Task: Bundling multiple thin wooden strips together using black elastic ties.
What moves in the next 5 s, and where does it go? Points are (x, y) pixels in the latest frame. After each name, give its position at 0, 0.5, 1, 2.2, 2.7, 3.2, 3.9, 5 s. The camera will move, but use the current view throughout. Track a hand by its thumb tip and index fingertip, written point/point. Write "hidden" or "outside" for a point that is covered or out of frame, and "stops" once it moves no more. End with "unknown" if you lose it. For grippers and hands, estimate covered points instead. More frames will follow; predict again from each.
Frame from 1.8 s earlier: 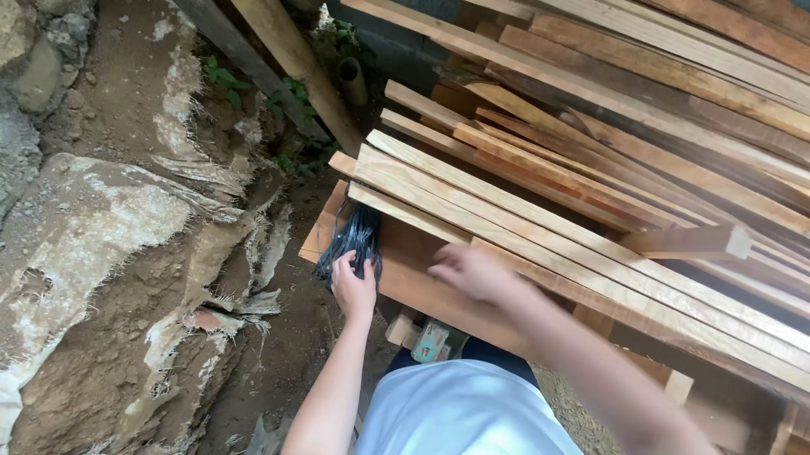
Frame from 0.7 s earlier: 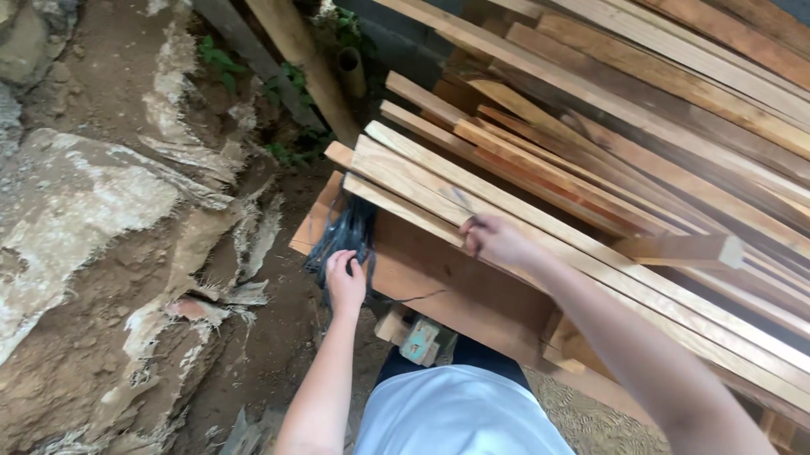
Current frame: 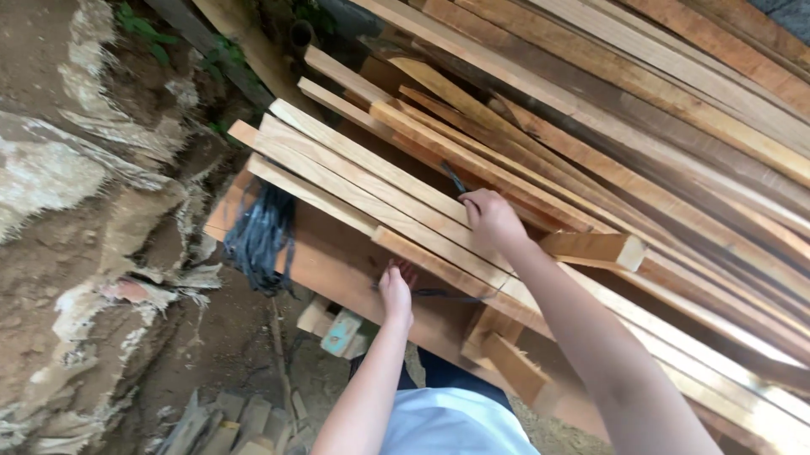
black elastic tie: (496, 288) (486, 269) (472, 283) (488, 278) (482, 282) (484, 290) (509, 283) (485, 289)
bundle of pale wooden strips: (487, 268) (487, 268) (487, 268) (506, 284) (498, 286) (530, 307) stops
left hand: (393, 262)/(401, 256) (406, 260)/(425, 263) (425, 274)/(431, 274) (464, 292)/(463, 297) (449, 286)/(453, 291) (441, 315)/(446, 310) (476, 300)/(479, 296) (490, 241)/(495, 250)
right hand: (466, 205)/(460, 202) (448, 187)/(460, 207) (473, 213)/(459, 208) (490, 230)/(499, 236) (489, 227)/(492, 240) (507, 248)/(506, 244) (517, 281)/(513, 266) (466, 291)/(476, 295)

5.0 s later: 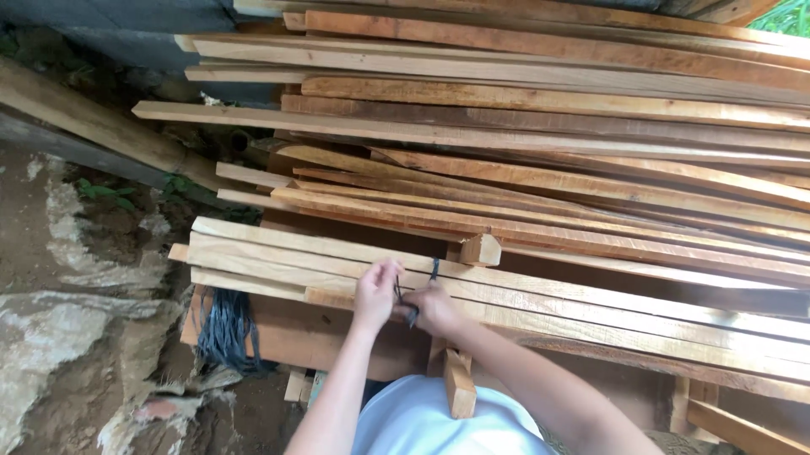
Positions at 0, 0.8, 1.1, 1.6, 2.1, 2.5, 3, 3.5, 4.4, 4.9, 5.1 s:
black elastic tie: (410, 303) (404, 279) (409, 258) (414, 246) (409, 254) (418, 256) (426, 252) (420, 273) stops
left hand: (393, 262)/(403, 266) (404, 301)/(415, 314) (425, 275)/(430, 276) (417, 262)/(422, 269) (414, 262)/(419, 269) (432, 261)/(426, 271) (437, 266)/(428, 276) (430, 235)/(421, 240) (408, 260)/(412, 257) (410, 257)/(416, 240) (418, 259)/(417, 257)
right hand: (397, 311)/(409, 311) (419, 223)/(411, 236) (397, 232)/(395, 254) (429, 262)/(422, 255) (420, 261)/(416, 258) (422, 264)/(421, 267) (423, 253)/(421, 253) (425, 258)/(425, 263) (422, 249)/(423, 264) stops

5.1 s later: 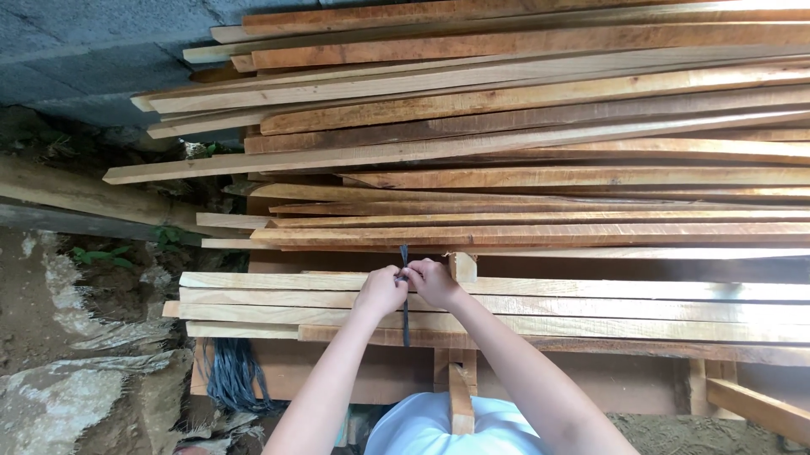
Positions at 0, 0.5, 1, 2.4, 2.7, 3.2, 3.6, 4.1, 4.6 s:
black elastic tie: (406, 303) (405, 302) (406, 302) (405, 309) (406, 309) (405, 306) (406, 305) (405, 311) (407, 282)
left hand: (401, 283)/(401, 280) (404, 283)/(400, 277) (402, 281)/(403, 289) (403, 282)/(406, 289) (401, 280)/(405, 288) (401, 279)/(404, 287) (400, 279)/(404, 287) (396, 284)/(398, 294) (404, 288)/(409, 304)
right hand: (404, 271)/(408, 283) (403, 272)/(407, 283) (403, 268)/(405, 278) (411, 295)/(416, 288) (416, 282)/(415, 282) (415, 281)/(415, 282) (419, 281)/(423, 284) (401, 258)/(410, 266) (402, 255)/(410, 261)

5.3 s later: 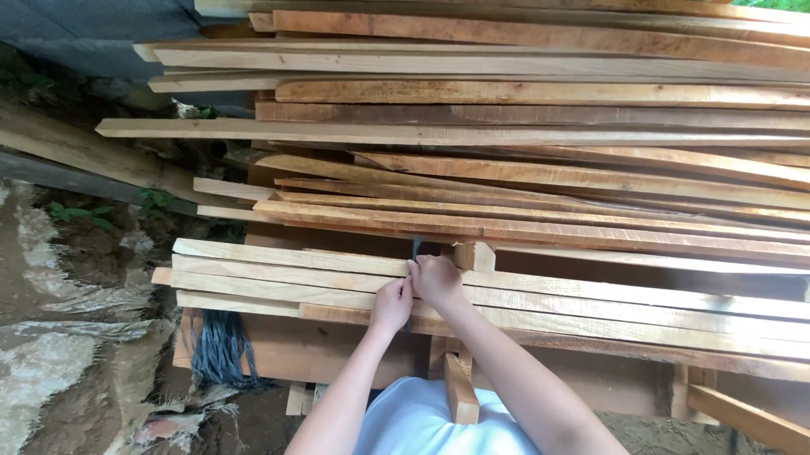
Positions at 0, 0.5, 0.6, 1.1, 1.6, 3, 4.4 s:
bundle of pale wooden strips: (468, 303) (466, 303) (465, 304) (468, 306) (464, 315) (461, 304) (451, 313)
left hand: (410, 279)/(413, 297) (405, 284)/(420, 294) (408, 284)/(417, 299) (407, 285)/(413, 304) (404, 295)/(411, 312) (409, 290)/(415, 302) (416, 301)/(415, 308)

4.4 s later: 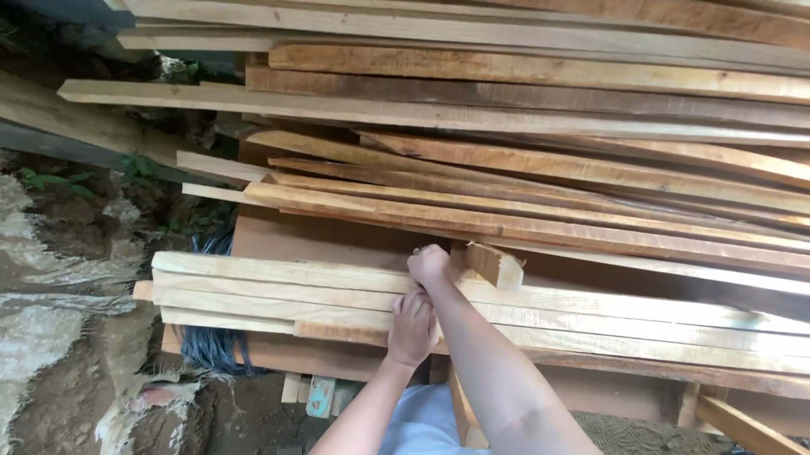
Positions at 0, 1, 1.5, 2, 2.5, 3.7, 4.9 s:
black elastic tie: (420, 286) (423, 278) (423, 279) (425, 277) (426, 270) (428, 299) (425, 297)
bundle of pale wooden strips: (471, 318) (477, 321) (477, 322) (480, 322) (481, 320) (488, 323) (488, 323)
left hand: (436, 308)/(433, 315) (442, 306)/(438, 311) (442, 306)/(438, 311) (442, 307)/(439, 312) (424, 270)/(429, 289) (418, 295)/(420, 305) (416, 274)/(416, 277)
right hand: (414, 255)/(419, 262) (422, 266)/(425, 264) (429, 271)/(425, 271) (420, 259)/(423, 264) (432, 265)/(432, 272) (424, 255)/(424, 253) (430, 265)/(429, 270)

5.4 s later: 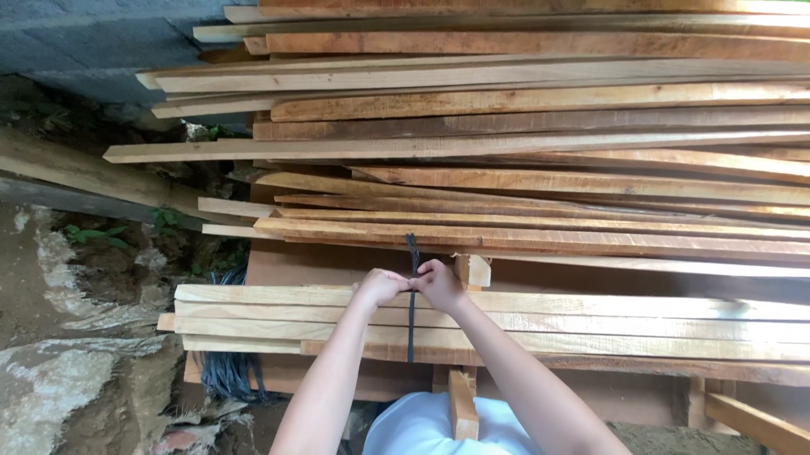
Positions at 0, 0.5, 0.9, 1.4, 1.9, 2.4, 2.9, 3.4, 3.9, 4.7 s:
right hand: (411, 284)/(418, 275) (414, 283)/(407, 278) (413, 278)/(413, 278) (419, 289)/(419, 289) (411, 298)/(422, 298) (418, 287)/(417, 282) (424, 301)/(427, 300) (424, 302)/(433, 305) (408, 279)/(408, 276) (406, 272)/(407, 273)

